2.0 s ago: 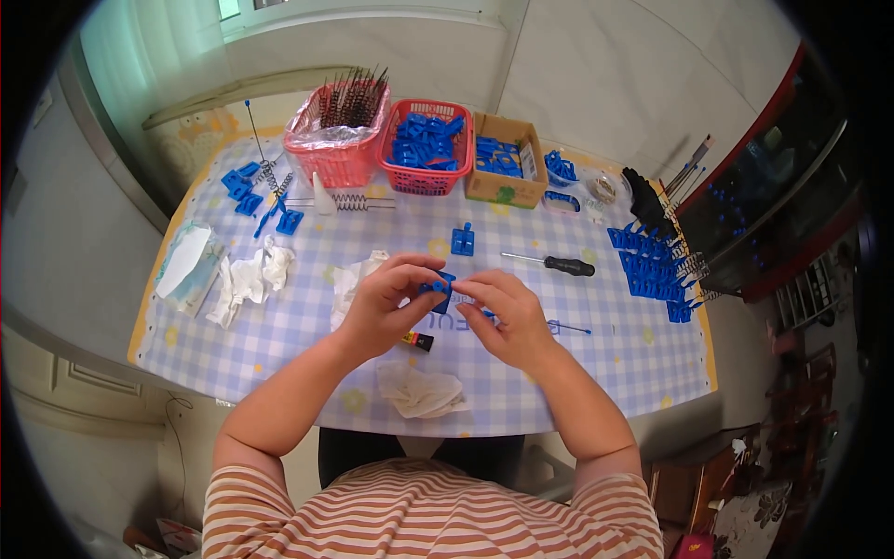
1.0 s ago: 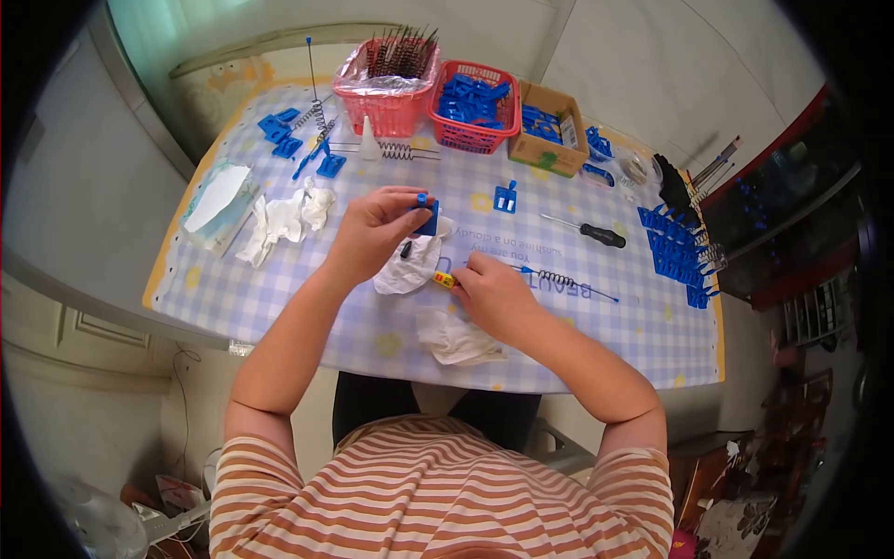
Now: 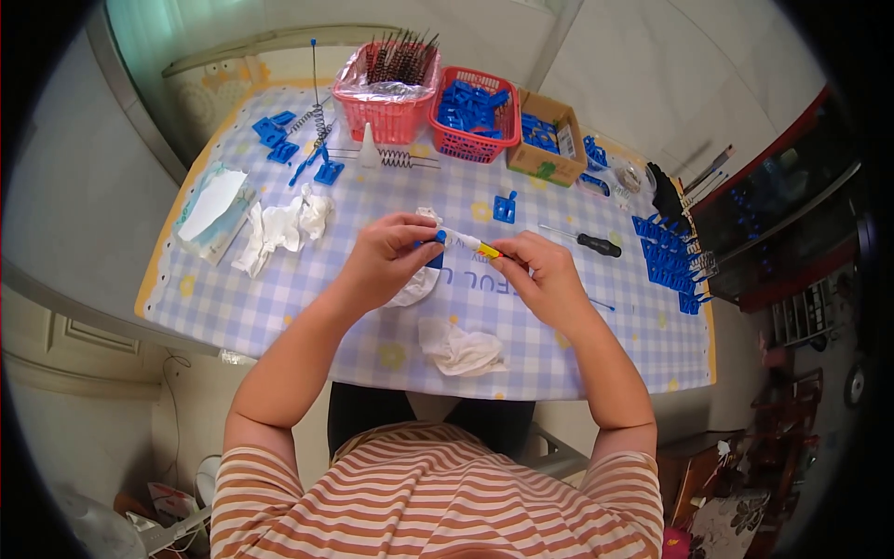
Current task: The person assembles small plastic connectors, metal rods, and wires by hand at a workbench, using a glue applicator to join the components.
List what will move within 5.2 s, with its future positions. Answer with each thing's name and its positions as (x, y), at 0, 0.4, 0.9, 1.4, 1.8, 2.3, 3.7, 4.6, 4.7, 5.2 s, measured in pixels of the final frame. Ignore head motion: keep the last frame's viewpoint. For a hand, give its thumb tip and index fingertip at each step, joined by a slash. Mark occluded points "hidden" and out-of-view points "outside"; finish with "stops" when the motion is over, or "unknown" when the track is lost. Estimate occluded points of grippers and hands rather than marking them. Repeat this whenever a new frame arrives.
right hand: (498, 264)/(493, 248) (502, 260)/(501, 245) (500, 264)/(498, 249) (503, 263)/(501, 246) (505, 261)/(500, 243) (507, 260)/(503, 243) (513, 254)/(507, 237) stops

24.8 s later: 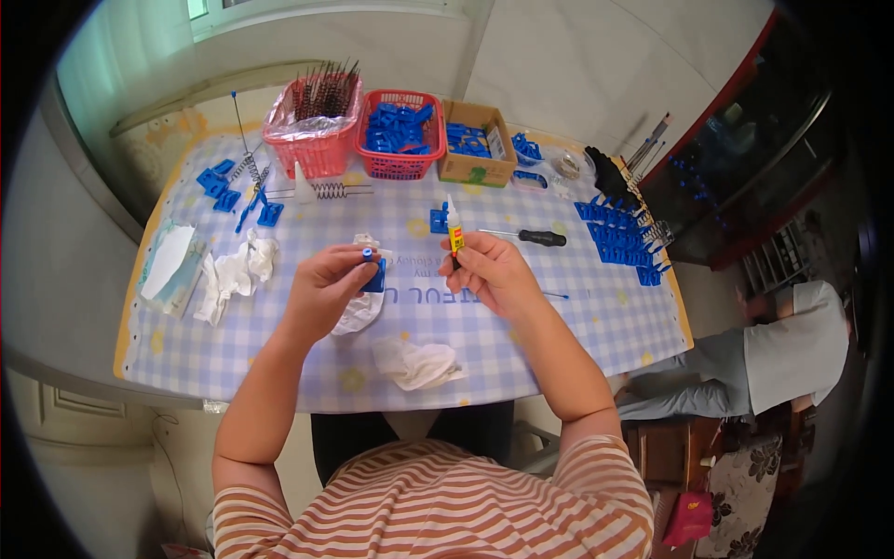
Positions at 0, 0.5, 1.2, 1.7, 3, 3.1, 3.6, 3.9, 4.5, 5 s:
yellow glue tube with white nozzle: (457, 238) (439, 258) (437, 267) (434, 263) (430, 257) stops
left hand: (370, 268)/(376, 258) (376, 267)/(382, 257) (382, 275)/(388, 263) (383, 274)/(389, 262) (389, 278)/(391, 265) stops
right hand: (464, 251)/(444, 244) (444, 278)/(430, 262) (442, 281)/(431, 266) (445, 277)/(433, 261) (449, 263)/(439, 249) stops

